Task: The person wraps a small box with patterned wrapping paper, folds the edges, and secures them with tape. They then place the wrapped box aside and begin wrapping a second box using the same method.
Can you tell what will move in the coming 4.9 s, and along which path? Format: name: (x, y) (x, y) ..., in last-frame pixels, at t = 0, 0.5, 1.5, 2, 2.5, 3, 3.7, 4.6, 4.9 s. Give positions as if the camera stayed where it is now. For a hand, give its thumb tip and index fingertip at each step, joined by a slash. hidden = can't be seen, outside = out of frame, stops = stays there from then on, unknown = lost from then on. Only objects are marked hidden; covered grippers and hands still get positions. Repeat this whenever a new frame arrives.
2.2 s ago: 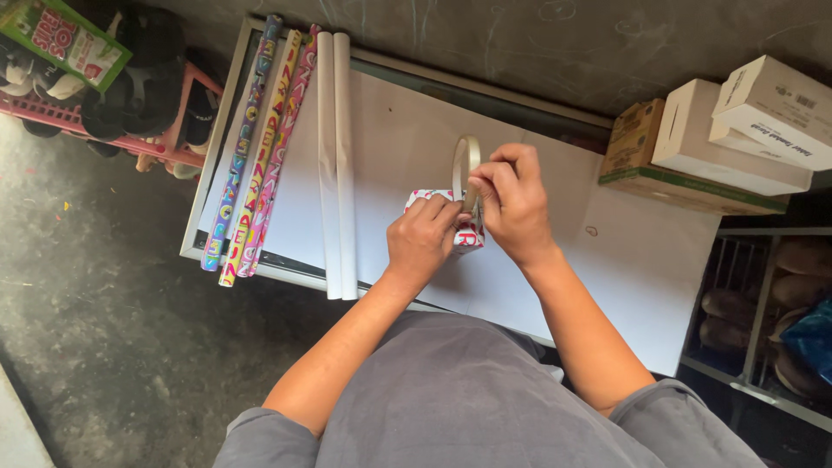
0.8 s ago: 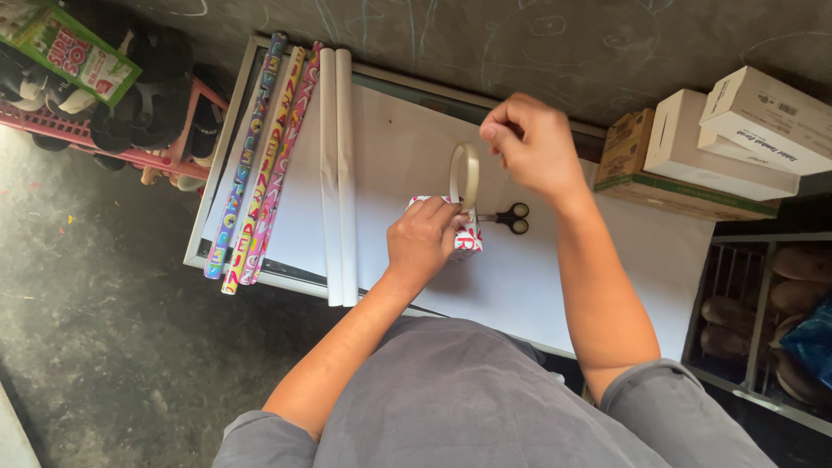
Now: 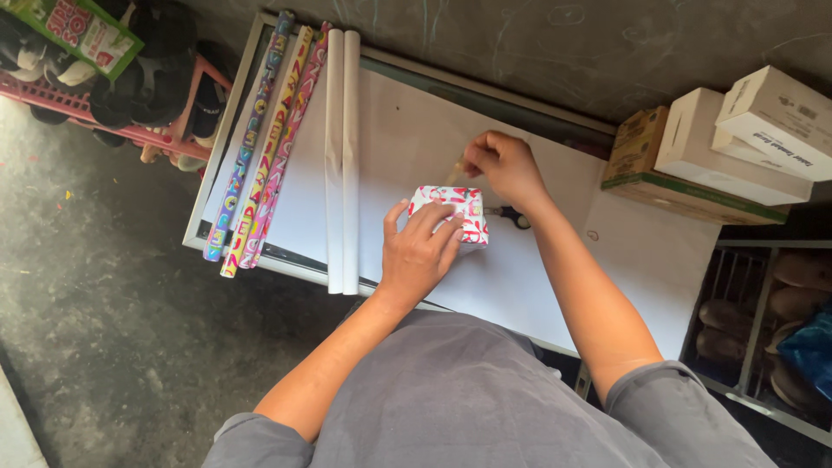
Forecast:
roll of clear tape: (456, 173) (449, 163) (452, 155) (452, 155) (452, 155) (457, 162) (456, 154) (449, 150) (449, 150)
left hand: (458, 232)/(457, 220) (460, 232)/(459, 221) (465, 238)/(448, 220) (466, 236)/(442, 219) (463, 236)/(442, 206) (468, 241)/(455, 208) (465, 239)/(459, 204) (446, 206)/(458, 175) (445, 211)/(458, 169)
right hand: (471, 149)/(469, 155) (461, 181)/(461, 181) (452, 213)/(457, 206) (456, 219)/(456, 214) (471, 211)/(460, 206) (464, 158)/(441, 152) (471, 151)/(445, 126) (513, 223)/(517, 210) (521, 220)/(530, 211)

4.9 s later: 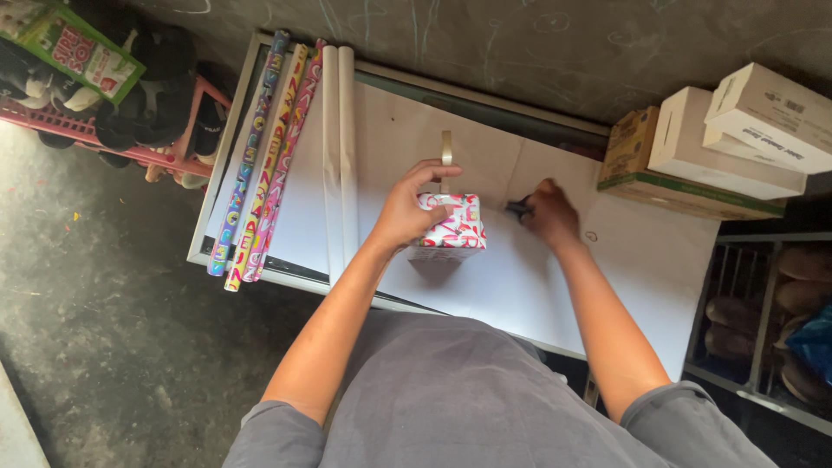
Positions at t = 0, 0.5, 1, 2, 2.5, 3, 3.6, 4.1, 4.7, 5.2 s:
roll of clear tape: (447, 153) (448, 149) (449, 147) (445, 154) (455, 153) (440, 146) (436, 144) (435, 143) (417, 126) (408, 135)
black-handled scissors: (515, 207) (521, 197) (513, 195) (509, 190) (507, 194) (507, 192) (495, 191) (485, 190) (489, 167) (469, 182)
left hand: (447, 213)/(458, 172) (446, 212)/(460, 170) (439, 199)/(458, 172) (440, 191)/(433, 140) (439, 197)/(461, 180) (439, 199)/(456, 172) (438, 204)/(451, 174) (441, 205)/(454, 172) (443, 206)/(443, 157) (432, 191)/(433, 154)
right hand: (523, 220)/(531, 210) (548, 209)/(557, 208) (544, 207)/(550, 209) (540, 202)/(550, 202) (537, 205)/(556, 198) (540, 204)/(548, 205) (529, 202)/(537, 202) (518, 199)/(524, 201) (515, 186)/(525, 187) (483, 179)/(480, 164)

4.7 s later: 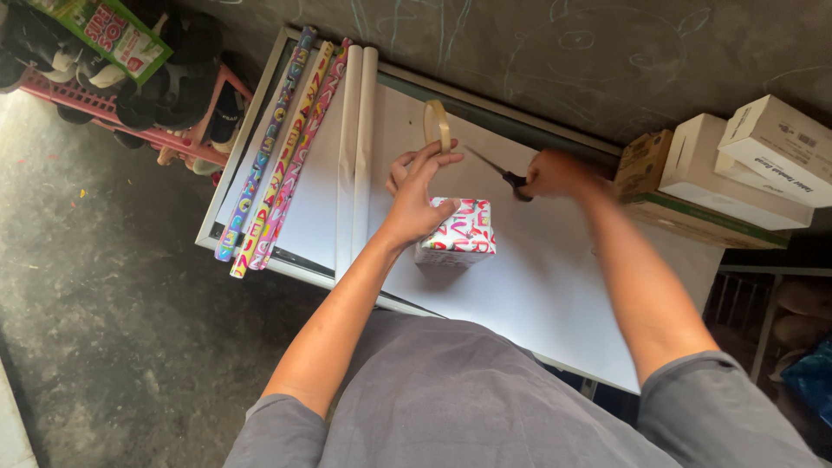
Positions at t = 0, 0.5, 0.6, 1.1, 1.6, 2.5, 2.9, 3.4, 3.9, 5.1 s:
roll of clear tape: (437, 129) (427, 137) (426, 137) (427, 139) (421, 141) (404, 151) stops
black-handled scissors: (504, 174) (488, 188) (502, 184) stops
left hand: (456, 209)/(460, 161) (446, 194)/(450, 158) (443, 190)/(450, 157) (435, 182)/(449, 160) (423, 177)/(439, 167) (448, 229)/(444, 188) (462, 261)/(430, 172) (449, 265)/(435, 199) (447, 206)/(423, 165) (427, 215)/(444, 229)
right hand: (526, 195)/(535, 198) (496, 186)/(493, 171) (482, 208)/(470, 194) (470, 194)/(454, 195) (482, 174)/(456, 180) (476, 231)/(457, 207) (486, 228)/(464, 213) (506, 262)/(505, 178) (467, 222)/(504, 175) (485, 229)/(470, 235)

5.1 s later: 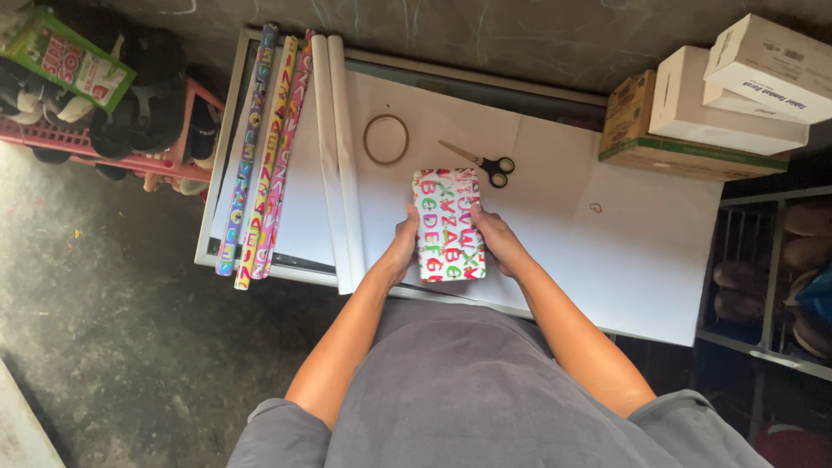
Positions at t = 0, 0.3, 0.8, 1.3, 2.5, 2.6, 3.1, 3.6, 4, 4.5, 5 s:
box wrapped in alphabet paper: (449, 225) (463, 214) (550, 139) (572, 87) (553, 97) stops
black-handled scissors: (481, 162) (481, 162) (481, 162) (481, 162) (477, 160) (475, 153) (451, 163) (460, 141) (471, 114) stops
alphabet wrapping paper sheet with white back: (338, 165) (338, 165) (338, 165) (338, 165) (338, 165) (338, 165) (349, 165) (440, 82) (520, 220) (508, 224) (514, 217)
left hand: (410, 203)/(431, 215) (407, 177)/(439, 191) (504, 157)/(498, 150) (516, 100)/(519, 97) (441, 225)/(432, 196) (409, 218)/(393, 188) (368, 206)/(335, 177) (429, 196)/(412, 155) (486, 229)/(483, 205) (484, 195)/(490, 174) (486, 185)/(475, 176)
right hand: (470, 208)/(457, 216) (481, 215)/(480, 207) (545, 162)/(538, 158) (585, 118)/(572, 122) (481, 187)/(491, 164) (472, 186)/(482, 161) (453, 183)/(470, 172) (469, 125)/(450, 121) (515, 223)/(524, 212) (526, 236)/(541, 225) (534, 231)/(539, 226)

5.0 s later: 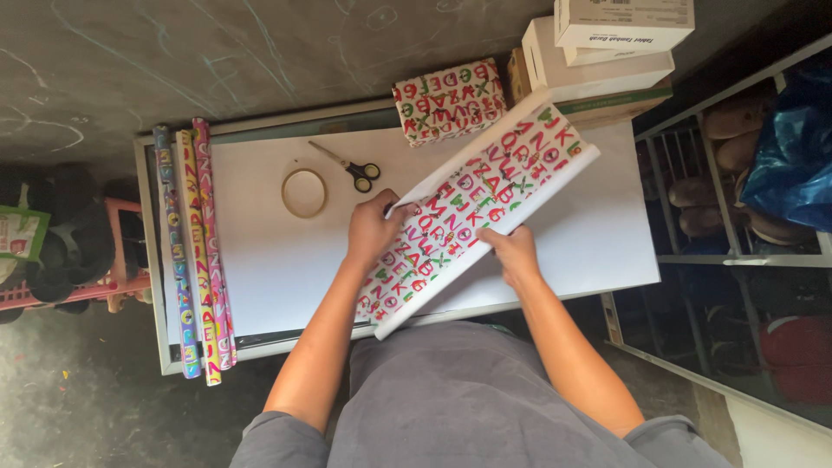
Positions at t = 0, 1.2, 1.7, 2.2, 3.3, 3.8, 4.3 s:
alphabet wrapping paper sheet with white back: (465, 216) (443, 224) (452, 197) (466, 240) (444, 257) (436, 244) (438, 226)
left hand: (411, 208)/(399, 202) (374, 181)/(376, 175) (348, 173)/(349, 169) (431, 207)/(436, 195) (420, 201)/(412, 209) (424, 191)/(426, 183) (474, 217)/(478, 198)
right hand: (479, 231)/(483, 223) (481, 233)/(486, 232) (519, 217)/(506, 218) (476, 207)/(468, 202) (541, 249)/(526, 233) (544, 251)/(540, 251) (546, 220)/(578, 195)

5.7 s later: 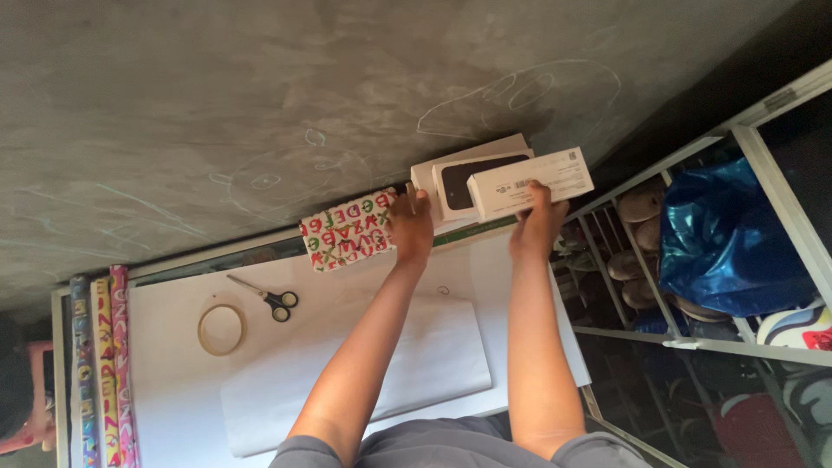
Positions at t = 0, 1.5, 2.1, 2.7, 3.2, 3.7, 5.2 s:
alphabet wrapping paper sheet with white back: (364, 374) (364, 374) (364, 374) (398, 389) (381, 377) (378, 379) (371, 385)
plain white box: (449, 182) (345, 296) (376, 387) (370, 403) (375, 384) (352, 399) (352, 399)
white carton with printed text: (530, 183) (505, 180) (506, 189) stops
white iPhone box: (473, 183) (462, 198) (483, 203) stops
left hand: (425, 205)/(418, 194) (293, 317)/(285, 296) (329, 375)/(322, 358) (308, 375)/(271, 353) (271, 380)/(247, 370) (374, 431)/(334, 413) (357, 417)/(353, 412)
right hand: (533, 185)/(548, 180) (513, 168)/(524, 182) (425, 351)/(428, 330) (372, 339)/(374, 317) (422, 334)/(419, 306) (414, 406)/(421, 403) (407, 395)/(394, 392)

